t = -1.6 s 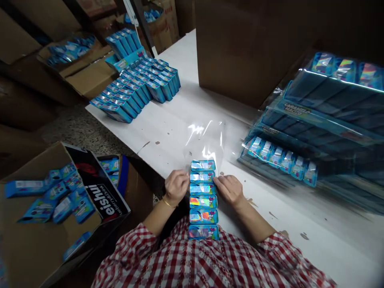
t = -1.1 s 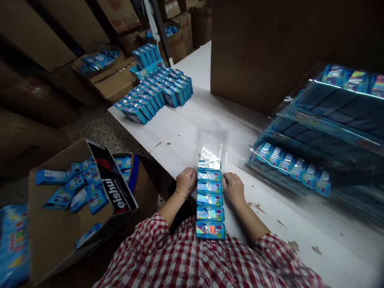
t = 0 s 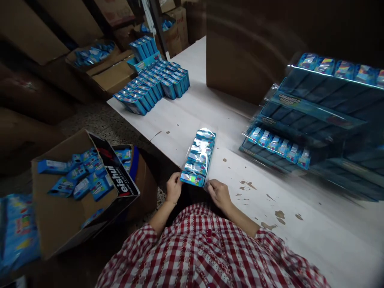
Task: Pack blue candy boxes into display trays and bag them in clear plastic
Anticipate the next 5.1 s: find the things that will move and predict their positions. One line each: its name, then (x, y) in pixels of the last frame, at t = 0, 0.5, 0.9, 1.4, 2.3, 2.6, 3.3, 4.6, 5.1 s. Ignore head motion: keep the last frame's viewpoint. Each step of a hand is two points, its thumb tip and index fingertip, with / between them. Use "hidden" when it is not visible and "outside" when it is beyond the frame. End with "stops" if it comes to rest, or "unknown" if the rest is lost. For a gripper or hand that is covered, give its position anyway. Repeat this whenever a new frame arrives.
display tray filled with blue candy boxes: (199, 158) (198, 157) (198, 154) (198, 152) (201, 150) (205, 152) (204, 150) outside (369, 52)
clear plastic bag: (199, 157) (198, 154) (199, 152) (199, 150) (203, 148) (208, 150) (206, 149) outside (379, 41)
left hand: (183, 177)/(183, 178) (183, 177)/(185, 182) (184, 177)/(186, 181) (186, 177)/(187, 181) (176, 167)/(176, 173) (173, 158)/(174, 153) (157, 154)/(167, 156) outside outside
right hand: (210, 185)/(209, 192) (192, 192)/(186, 187) (194, 186)/(188, 181) (196, 188)/(191, 185) (220, 136)/(223, 137) (228, 147)/(231, 148) (229, 146)/(231, 148) unknown

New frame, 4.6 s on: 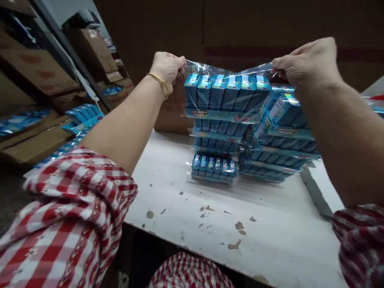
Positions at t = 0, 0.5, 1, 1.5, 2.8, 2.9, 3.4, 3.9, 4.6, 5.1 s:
display tray filled with blue candy boxes: (226, 96) (226, 104) (218, 102) stops
clear plastic bag: (226, 90) (226, 99) (217, 102) stops
white and blue foldable cardboard tray: hidden hidden (361, 203) (367, 204) (152, 212) (153, 210) (158, 213) (158, 212) (156, 210) (149, 206)
left hand: (185, 59)/(185, 66) (199, 69)/(197, 76) (204, 161)/(205, 158) (160, 205)/(159, 201) (143, 241)/(146, 238) (149, 238)/(149, 239) (151, 238)/(152, 239) (144, 237)/(146, 239) (153, 235)/(151, 241) (157, 232)/(157, 234)
right hand: (271, 57)/(274, 68) (267, 76)/(273, 81) (324, 199)/(345, 208) (338, 199)/(351, 211) (170, 244)/(165, 237) (169, 247)/(163, 240) (179, 242)/(174, 232) (177, 247)/(175, 235) (173, 224)/(169, 223) (162, 238)/(157, 232)

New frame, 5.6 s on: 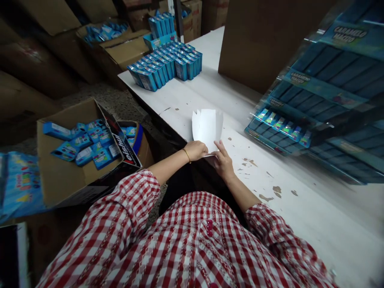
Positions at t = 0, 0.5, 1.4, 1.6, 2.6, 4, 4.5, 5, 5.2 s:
white and blue foldable cardboard tray: (207, 131) (207, 129) (208, 135) (207, 136) (209, 158) (208, 161) (208, 161) (213, 144) (215, 139)
left hand: (208, 153)/(205, 156) (204, 149)/(208, 144) (207, 162)/(208, 160) (213, 174)/(213, 168) (195, 137)/(200, 138) (204, 138)/(203, 135) (199, 142)/(201, 138) (207, 150)/(208, 139) (214, 163)/(217, 150)
right hand: (215, 156)/(211, 155) (219, 155)/(219, 143) (221, 153)/(222, 142) (216, 137)/(212, 130) (213, 128)/(213, 123) (214, 137)/(215, 134) (210, 142)/(208, 140) unknown

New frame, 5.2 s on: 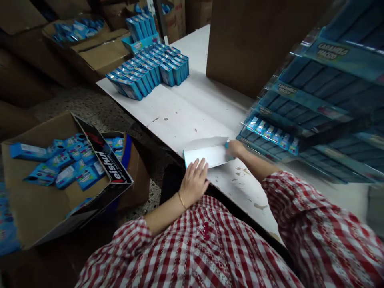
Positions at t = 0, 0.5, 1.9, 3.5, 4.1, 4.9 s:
white and blue foldable cardboard tray: (208, 153) (209, 152) (221, 153) (204, 108) stops
white and blue foldable cardboard tray: hidden hidden hidden hidden (223, 168) (213, 162)
left hand: (209, 180)/(210, 166) (204, 167)/(203, 160) (215, 164)/(211, 161) (216, 155)/(216, 147) (186, 143)/(186, 135) (196, 176)/(197, 177)
right hand: (229, 152)/(230, 150) (218, 168)/(216, 165) (226, 165)/(230, 164) unknown

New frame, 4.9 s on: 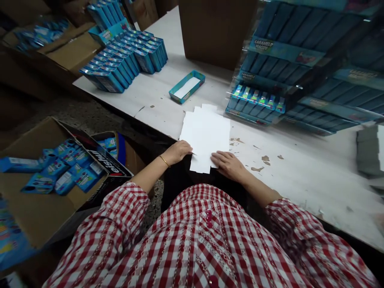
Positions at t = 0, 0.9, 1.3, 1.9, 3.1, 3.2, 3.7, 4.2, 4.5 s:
white and blue foldable cardboard tray: (205, 136) (203, 126) (204, 127) (202, 123) (196, 130) (197, 129) (201, 136) (198, 151) (200, 150)
left hand: (191, 152)/(192, 154) (203, 150)/(202, 153) (204, 149)/(202, 150) (200, 146)/(204, 147) (206, 159)/(205, 156) (209, 160)/(205, 155) (188, 116)/(188, 115) (185, 129)/(190, 126) (191, 127)/(196, 131)
right hand: (216, 167)/(209, 159) (208, 149)/(210, 152) (212, 161)/(205, 150) (215, 147)/(211, 139) (213, 143)/(212, 130) (213, 134)/(210, 123) (210, 113)/(211, 114) (201, 128)/(194, 129) (211, 122)/(209, 120)

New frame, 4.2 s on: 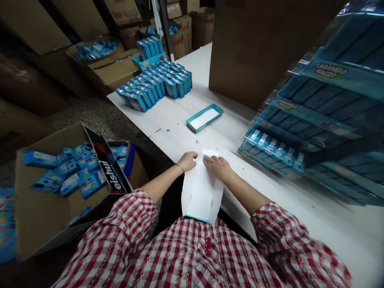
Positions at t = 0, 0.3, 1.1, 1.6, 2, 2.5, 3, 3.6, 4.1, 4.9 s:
white and blue foldable cardboard tray: (202, 189) (204, 188) (206, 189) (204, 190) (202, 190) (202, 193) (204, 183) (211, 167) (211, 166) (212, 173)
left hand: (193, 162)/(199, 159) (200, 162)/(204, 165) (204, 165)/(205, 164) (206, 162)/(204, 159) (204, 164)/(200, 157) (196, 168)/(199, 163) (200, 178)/(200, 165) (203, 180)/(205, 170) (207, 179)/(200, 178) (203, 164)/(202, 162)
right hand: (210, 165)/(202, 164) (221, 161)/(219, 157) (220, 166)/(213, 156) (215, 165)/(212, 158) (213, 164)/(214, 149) (208, 165)/(208, 166) (219, 165)/(218, 161) (224, 172)/(226, 166) (218, 182)/(220, 181) (224, 169)/(220, 164)

